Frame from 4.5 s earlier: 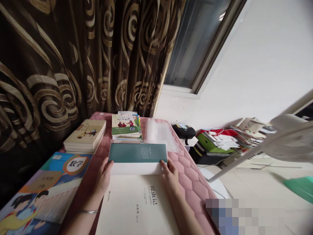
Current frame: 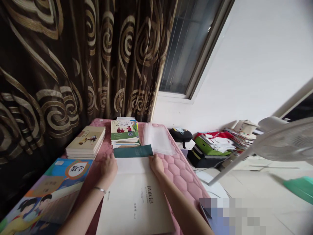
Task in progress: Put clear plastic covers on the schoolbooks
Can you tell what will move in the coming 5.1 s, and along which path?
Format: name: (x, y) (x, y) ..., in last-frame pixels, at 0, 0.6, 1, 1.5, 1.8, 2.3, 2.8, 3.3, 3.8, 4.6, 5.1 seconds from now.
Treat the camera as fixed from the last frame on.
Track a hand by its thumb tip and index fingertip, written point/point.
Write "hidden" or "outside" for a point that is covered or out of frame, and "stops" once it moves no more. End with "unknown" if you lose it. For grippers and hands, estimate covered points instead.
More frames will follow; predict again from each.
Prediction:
teal book with clear plastic cover: (134, 185) (133, 186) (133, 185) (130, 195) (130, 195) (131, 194) (130, 194) (129, 193) (129, 192) stops
left hand: (114, 160)/(113, 156) (133, 225)/(141, 205) (139, 228)/(144, 215) (137, 209)/(142, 200) (131, 183)/(134, 176) (128, 175)/(127, 165) (128, 175)/(127, 165) (129, 172)/(129, 164) (133, 167)/(131, 157) (131, 165)/(126, 155) (130, 161)/(124, 153)

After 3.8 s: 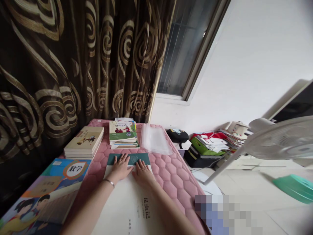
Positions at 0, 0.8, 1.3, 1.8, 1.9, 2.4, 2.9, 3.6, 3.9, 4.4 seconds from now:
left hand: (131, 166)/(130, 157) (129, 165)/(125, 155) (128, 161)/(122, 153) (123, 162)/(123, 154) (123, 162)/(123, 154) (123, 162)/(123, 153) (114, 163)/(110, 154) (117, 165)/(116, 158) (109, 172)/(110, 165) (109, 173)/(109, 168)
right hand: (133, 172)/(137, 163) (137, 161)/(143, 154) (137, 161)/(143, 154) (137, 161)/(142, 153) (136, 161)/(141, 153) (137, 160)/(140, 154) (140, 160)/(144, 154) (140, 161)/(143, 154) (140, 161)/(144, 154) (110, 164)/(117, 159)

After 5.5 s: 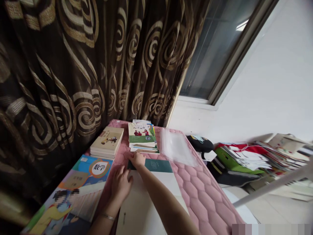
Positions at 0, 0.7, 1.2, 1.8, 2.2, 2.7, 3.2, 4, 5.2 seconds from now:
left hand: (129, 177)/(129, 170) (129, 176)/(129, 170) (130, 174)/(131, 170) (173, 182)/(171, 174) unknown
right hand: (129, 157)/(133, 157) (130, 161)/(132, 157) (170, 174)/(165, 174) (173, 171)/(172, 171) (169, 160)/(172, 163) (171, 168)/(175, 170) (171, 168)/(173, 168) (159, 167)/(157, 162) (160, 167)/(160, 159)

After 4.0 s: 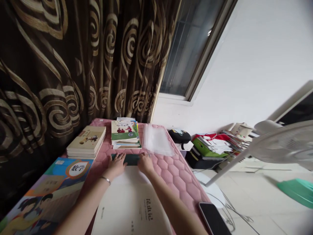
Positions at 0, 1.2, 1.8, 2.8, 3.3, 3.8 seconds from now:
left hand: (125, 163)/(126, 154) (129, 164)/(132, 154) (126, 166)/(129, 156) (127, 159)/(127, 154) (126, 160)/(125, 154) (107, 173)/(102, 174)
right hand: (140, 161)/(138, 157) (141, 161)/(142, 154) (125, 160)/(127, 154) (161, 215)/(164, 204) unknown

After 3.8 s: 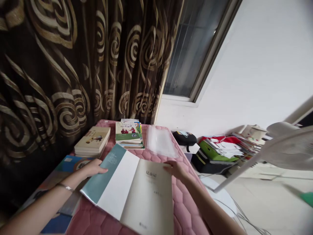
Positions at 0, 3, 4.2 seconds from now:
teal book with clear plastic cover: (131, 189) (141, 179) (135, 179)
left hand: (110, 171)/(106, 172) (124, 163)/(125, 168) (118, 166)/(117, 161)
right hand: (164, 167)/(163, 167) (156, 168)/(153, 174) (152, 171)/(148, 165)

